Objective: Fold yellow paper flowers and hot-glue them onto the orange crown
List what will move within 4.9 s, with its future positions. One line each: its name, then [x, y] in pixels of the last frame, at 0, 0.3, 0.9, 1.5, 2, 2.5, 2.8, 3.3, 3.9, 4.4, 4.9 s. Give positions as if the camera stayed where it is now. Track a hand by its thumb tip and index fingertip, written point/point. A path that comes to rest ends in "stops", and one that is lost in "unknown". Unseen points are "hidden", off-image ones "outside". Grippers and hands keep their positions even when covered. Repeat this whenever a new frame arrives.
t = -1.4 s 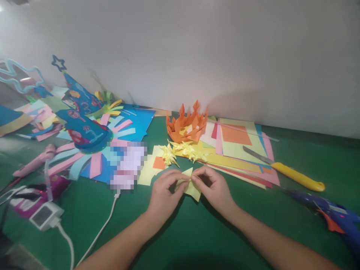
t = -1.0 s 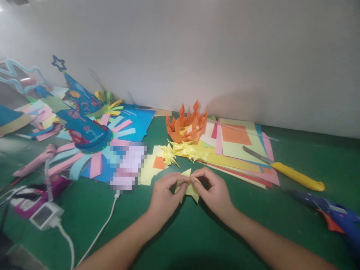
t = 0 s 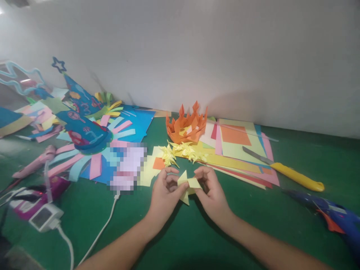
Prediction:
folded pale yellow paper: [187, 185] [187, 189] [189, 191] [180, 179] [180, 178] [178, 178] [178, 178] [178, 177] [180, 175] [179, 177] [183, 178]
left hand: [188, 183]/[177, 174] [189, 185]/[179, 178] [188, 187]/[181, 183] [181, 174]/[168, 168] [179, 173]/[168, 169] [179, 172]/[167, 170] [178, 172]/[170, 169] [179, 171]/[173, 170] [183, 176]/[177, 171] [183, 177]/[174, 173] [184, 179]/[175, 175]
right hand: [195, 183]/[196, 175] [194, 183]/[193, 177] [197, 183]/[198, 177] [188, 187]/[192, 178] [192, 183]/[191, 188] [193, 183]/[189, 186] [192, 185]/[187, 189] [192, 185]/[189, 189] [195, 183]/[188, 189] [193, 184]/[188, 190] [191, 191]/[195, 167]

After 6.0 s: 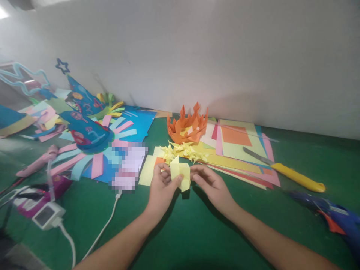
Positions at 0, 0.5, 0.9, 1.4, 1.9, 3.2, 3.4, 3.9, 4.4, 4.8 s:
folded pale yellow paper: [181, 174] [185, 177] stops
left hand: [182, 175]/[168, 172] [185, 181]/[181, 178] [187, 181]/[182, 174] [187, 182]/[183, 176] [187, 182]/[182, 176] [188, 184]/[184, 178] [187, 182]/[183, 178] [186, 180]/[183, 180] [184, 181]/[178, 179] [186, 181]/[179, 178]
right hand: [194, 176]/[190, 171] [190, 180]/[196, 188] [196, 177]/[194, 182] [191, 186]/[194, 170] [189, 189]/[192, 170] [190, 193]/[187, 169] [189, 193]/[188, 168] [192, 183]/[193, 167] [189, 184]/[193, 167] [189, 186]/[193, 167]

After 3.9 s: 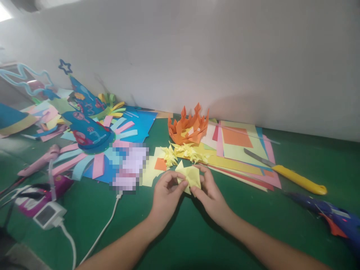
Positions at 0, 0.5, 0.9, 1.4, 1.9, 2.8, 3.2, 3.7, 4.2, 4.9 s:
folded pale yellow paper: [188, 177] [186, 178] [186, 178] [185, 179] [192, 186] [183, 179] [183, 178] [188, 183] [188, 183] [185, 179]
left hand: [187, 181]/[184, 181] [185, 182]/[179, 180] [186, 182]/[180, 179] [185, 182]/[177, 178] [190, 187]/[177, 174] [182, 179]/[171, 173] [184, 178]/[172, 171] [187, 183]/[176, 175] [187, 183]/[174, 176] [185, 180]/[176, 178]
right hand: [193, 184]/[194, 169] [190, 185]/[194, 168] [190, 187]/[194, 168] [187, 189]/[190, 172] [192, 188]/[194, 171] [189, 186]/[193, 170] [190, 187]/[193, 170] [192, 186]/[193, 170] [193, 189]/[194, 175] [190, 182]/[191, 188]

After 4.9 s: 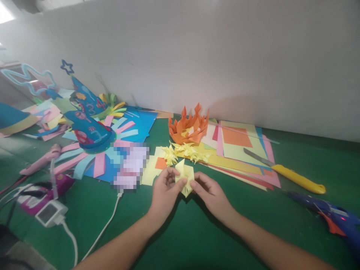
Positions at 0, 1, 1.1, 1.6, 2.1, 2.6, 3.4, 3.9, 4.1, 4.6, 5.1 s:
folded pale yellow paper: [185, 178] [193, 180] [194, 182] [196, 188] [195, 187] [194, 187] [188, 175] [190, 175] [189, 174] [190, 171] [189, 175]
left hand: [185, 178]/[177, 177] [194, 191]/[190, 178] [195, 193]/[192, 178] [196, 199]/[199, 187] [193, 198]/[199, 181] [190, 199]/[198, 182] [183, 175]/[176, 170] [188, 181]/[177, 164] [185, 180]/[179, 165] [180, 170]/[176, 174] [185, 179]/[180, 169]
right hand: [191, 181]/[192, 187] [193, 179]/[192, 190] [194, 179]/[194, 191] [200, 171]/[206, 189] [206, 168]/[203, 181] [204, 167]/[206, 185] [197, 172]/[202, 182] [195, 175]/[201, 166] [194, 175]/[195, 164] [195, 175]/[194, 171] [193, 178]/[193, 172]

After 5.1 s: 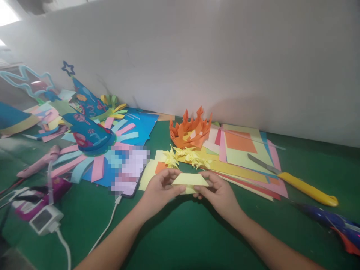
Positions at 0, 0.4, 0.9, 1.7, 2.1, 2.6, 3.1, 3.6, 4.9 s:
folded pale yellow paper: [190, 182] [194, 200] [193, 201] [192, 201] [192, 199] [187, 196] [188, 197] [188, 200] [189, 201]
left hand: [187, 188]/[181, 176] [189, 191]/[185, 189] [188, 186]/[184, 186] [191, 187]/[186, 189] [191, 187]/[183, 175] [186, 188]/[187, 184] [182, 184]/[184, 183] [193, 195]/[188, 193] [191, 193]/[189, 199]
right hand: [194, 186]/[194, 180] [192, 195]/[185, 185] [192, 188]/[195, 191] [192, 191]/[195, 197] [194, 185]/[198, 191] [194, 185]/[193, 186] [194, 186]/[195, 189] [193, 186]/[197, 193] [195, 187]/[200, 195]

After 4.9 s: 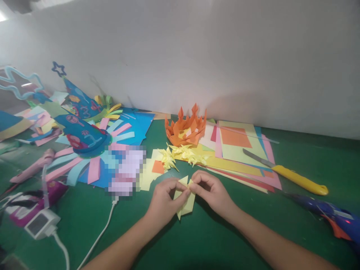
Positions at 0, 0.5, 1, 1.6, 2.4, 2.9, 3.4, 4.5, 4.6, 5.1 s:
left hand: [187, 189]/[185, 195] [187, 191]/[186, 198] [189, 194]/[186, 199] [188, 194]/[186, 200] [188, 194]/[185, 195] [188, 195]/[191, 199] [186, 187]/[188, 180] [176, 196]/[187, 205] [175, 203]/[186, 208] [179, 195]/[182, 203]
right hand: [190, 183]/[196, 191] [190, 183]/[195, 190] [191, 185]/[198, 192] [190, 186]/[192, 193] [190, 183]/[193, 188] [190, 179]/[193, 189] [189, 186]/[194, 196] [200, 195]/[189, 201] [201, 200]/[191, 204] [195, 192]/[200, 197]

